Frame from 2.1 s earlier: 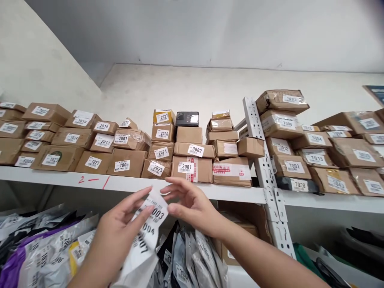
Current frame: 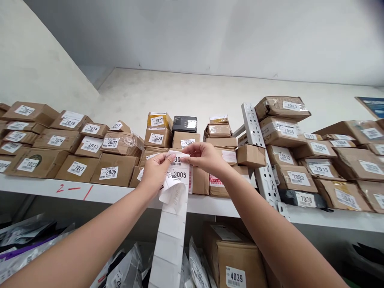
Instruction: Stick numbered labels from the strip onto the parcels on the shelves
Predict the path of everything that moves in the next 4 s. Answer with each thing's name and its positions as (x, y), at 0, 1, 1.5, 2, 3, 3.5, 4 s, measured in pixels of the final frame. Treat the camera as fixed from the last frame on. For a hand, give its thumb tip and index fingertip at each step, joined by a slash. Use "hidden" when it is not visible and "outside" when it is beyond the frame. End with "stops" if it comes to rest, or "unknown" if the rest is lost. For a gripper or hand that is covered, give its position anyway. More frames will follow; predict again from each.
strip of numbered labels: (174, 196) (175, 210) (179, 217) (213, 271) (227, 260) (229, 242) (235, 249)
label 3004: (179, 159) (185, 124) (188, 125) stops
label 3005: (179, 174) (181, 169) (182, 172) (216, 221) (233, 188) stops
label 3006: hidden (181, 187) (183, 192) (217, 249) (228, 217) (223, 188) (223, 157)
label 3007: hidden (176, 201) (182, 211) (226, 285) (234, 241) (233, 208) (241, 209)
label 3008: hidden (179, 222) (185, 233) outside (235, 269) (231, 228) (241, 233)
label 3009: hidden (177, 244) (184, 257) (202, 271) outside (236, 248) (245, 260)
label 3010: hidden hidden hidden hidden hidden (240, 272) outside
left hand: (180, 153)/(178, 157) (178, 173)/(173, 174) (174, 172)/(175, 175) (216, 223)/(212, 228) (216, 210)/(211, 228) (225, 191)/(218, 198) (231, 211)/(227, 215)
right hand: (179, 159)/(182, 156) (188, 123)/(188, 117) (181, 175)/(179, 169) (214, 224)/(216, 221) (232, 199)/(229, 189) (232, 185)/(232, 185) (231, 156)/(225, 151)

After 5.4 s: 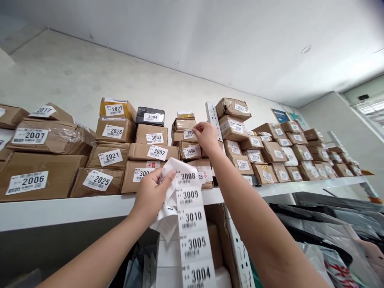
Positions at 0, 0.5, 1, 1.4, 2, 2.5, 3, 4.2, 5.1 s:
strip of numbered labels: (187, 218) (183, 221) (181, 222) (170, 223) (185, 231) (181, 235) (168, 221) (165, 215) (165, 207)
label 3008: (187, 177) (186, 185) (184, 187) (173, 182) (188, 187) (181, 186) (170, 164) (186, 128) (186, 128)
label 3009: (190, 196) (187, 207) (185, 208) (175, 205) (190, 210) (182, 208) (168, 181) (168, 161) (164, 152)
label 3010: (192, 218) (189, 233) (186, 235) (175, 231) (191, 235) (184, 234) (169, 203) (167, 178) (165, 166)
left hand: (177, 170)/(172, 183) (173, 173)/(170, 185) (172, 175)/(171, 186) (161, 173)/(159, 185) (179, 193)/(171, 171) (179, 177)/(180, 178) (172, 155)/(166, 169) (166, 165)/(168, 173) (164, 149)/(164, 163)
right hand: (194, 129)/(192, 130) (193, 134)/(191, 132) (194, 133)/(196, 122) (173, 158)/(171, 151) (185, 177)/(189, 180) (179, 179)/(184, 177) (170, 160)/(174, 162) (174, 161)/(172, 157) (165, 149)/(168, 149)

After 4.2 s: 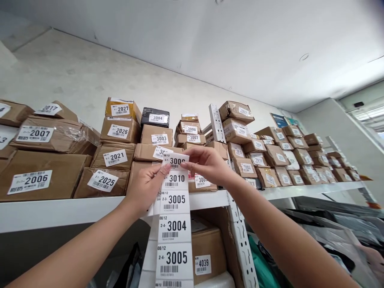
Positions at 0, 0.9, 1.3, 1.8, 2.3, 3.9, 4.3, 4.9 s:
strip of numbered labels: (174, 218) (172, 209) (178, 213) (172, 215) (172, 214) hidden hidden hidden
small box with yellow tape: (190, 117) (190, 117) (190, 117) (190, 117) (188, 116) outside outside outside
label 3009: (176, 162) (171, 153) (188, 116) (190, 108) (187, 114) hidden hidden outside
label 3010: (175, 179) (172, 167) hidden hidden hidden hidden hidden hidden
left hand: (174, 166)/(175, 174) (171, 149)/(170, 164) (178, 174)/(161, 189) (175, 178)/(157, 192) (174, 179)/(152, 193) outside unknown
right hand: (182, 162)/(180, 158) (173, 150)/(175, 150) (194, 114)/(192, 113) (191, 109)/(193, 106) (190, 113)/(189, 110) unknown

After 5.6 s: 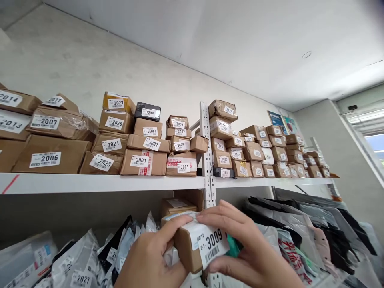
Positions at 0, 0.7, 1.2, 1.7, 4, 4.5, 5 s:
strip of numbered labels: hidden hidden (140, 209) (160, 232) hidden outside outside
small box with yellow tape: (197, 238) (175, 111) (175, 113) (175, 113) (175, 113) hidden hidden
label 3009: (211, 242) (176, 110) (176, 112) (176, 112) (176, 112) hidden hidden
label 3010: hidden hidden (144, 208) (164, 210) (204, 142) (204, 142) hidden
right hand: (211, 285)/(199, 223) (174, 113)/(175, 106) (163, 144)/(155, 140) (166, 204)/(167, 205) unknown

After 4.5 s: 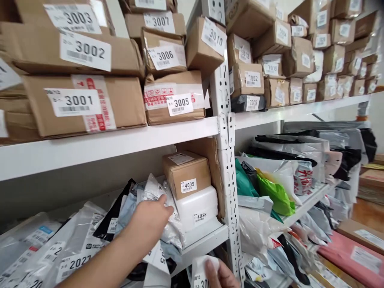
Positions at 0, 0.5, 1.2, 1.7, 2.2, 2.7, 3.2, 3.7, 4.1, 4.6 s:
strip of numbered labels: (156, 260) outside outside outside outside outside outside outside outside outside
left hand: (157, 215)/(170, 214) outside/(189, 267) outside outside/(202, 284) outside/(200, 284) (203, 272)/(205, 281) (205, 276)/(203, 283) (205, 271)/(204, 280) (204, 272)/(204, 274) (205, 272)/(204, 270)

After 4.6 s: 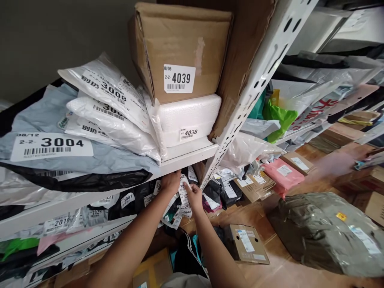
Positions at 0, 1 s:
strip of numbered labels: (183, 202) outside
left hand: (180, 174)/(179, 173) (186, 259)/(186, 260)
right hand: (185, 182)/(188, 191) outside

